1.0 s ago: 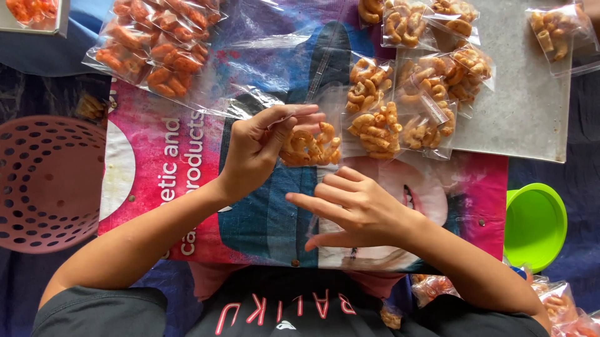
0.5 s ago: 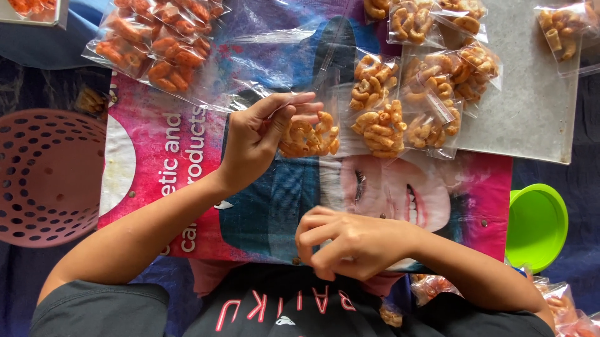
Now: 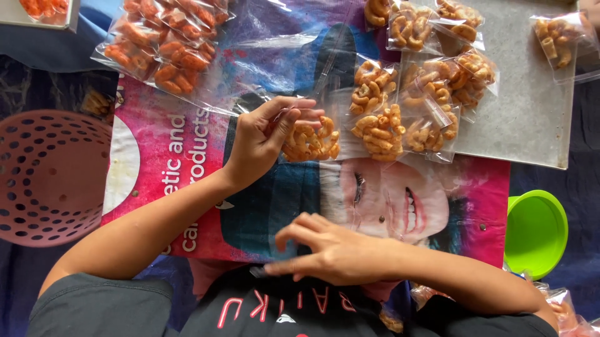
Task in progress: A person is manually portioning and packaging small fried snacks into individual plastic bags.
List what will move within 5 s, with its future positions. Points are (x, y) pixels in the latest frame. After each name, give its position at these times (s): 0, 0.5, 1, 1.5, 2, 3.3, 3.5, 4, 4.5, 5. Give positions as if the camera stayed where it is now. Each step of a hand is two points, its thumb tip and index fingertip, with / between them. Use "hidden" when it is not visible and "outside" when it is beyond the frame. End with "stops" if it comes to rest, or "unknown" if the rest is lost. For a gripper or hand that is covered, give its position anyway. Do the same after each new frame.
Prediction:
clear bag of golden fried snacks: (311, 138) (314, 145) (315, 150) (321, 159) (329, 157) (339, 160) (339, 162) (338, 147) (333, 149) (322, 84)
thin clear plastic strip: (259, 272) (267, 285) stops
left hand: (299, 115)/(313, 105) (303, 120)/(306, 96) (313, 136)/(315, 121) (315, 148)/(319, 122) (312, 135)/(332, 128) (307, 146)/(310, 149) (304, 150)/(313, 161) (302, 155)/(314, 162) (318, 154)/(313, 157) (295, 126)/(316, 112)
right hand: (296, 273)/(271, 269) (286, 301)/(299, 285) (336, 186)/(356, 157) (345, 148)/(349, 145) (350, 147)/(352, 129) (365, 149)/(366, 151) (366, 149)/(366, 156) (356, 157)/(363, 143) (354, 150)/(368, 140) (433, 91)/(468, 75)

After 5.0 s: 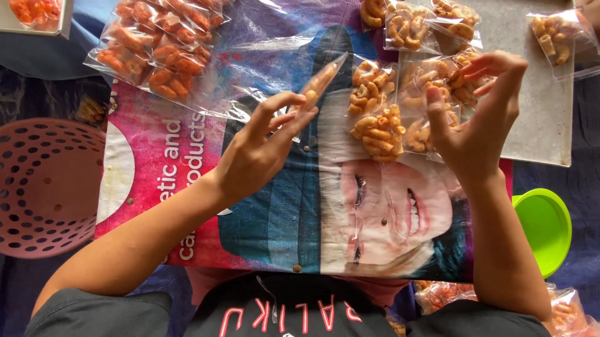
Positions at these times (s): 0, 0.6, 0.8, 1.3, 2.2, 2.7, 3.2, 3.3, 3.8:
clear bag of golden fried snacks: (379, 132) (365, 152) (333, 181) (327, 164) (323, 163) (323, 164) (324, 165) (324, 165) (323, 169)
left hand: (292, 128)/(314, 112) (329, 189)/(337, 132) (334, 209)/(346, 149) (335, 183)/(338, 145) (328, 179)/(333, 149) (327, 164)/(335, 152) (326, 169)/(335, 143) (326, 167)/(335, 143) (325, 172)/(334, 150)
right hand: (433, 88)/(468, 71) (388, 159)/(392, 163) (351, 190)/(352, 195) (335, 177)/(384, 115) (328, 167)/(334, 151) (326, 167)/(329, 156) (331, 162)/(332, 158) (331, 162)/(333, 158) (337, 160)/(339, 159)

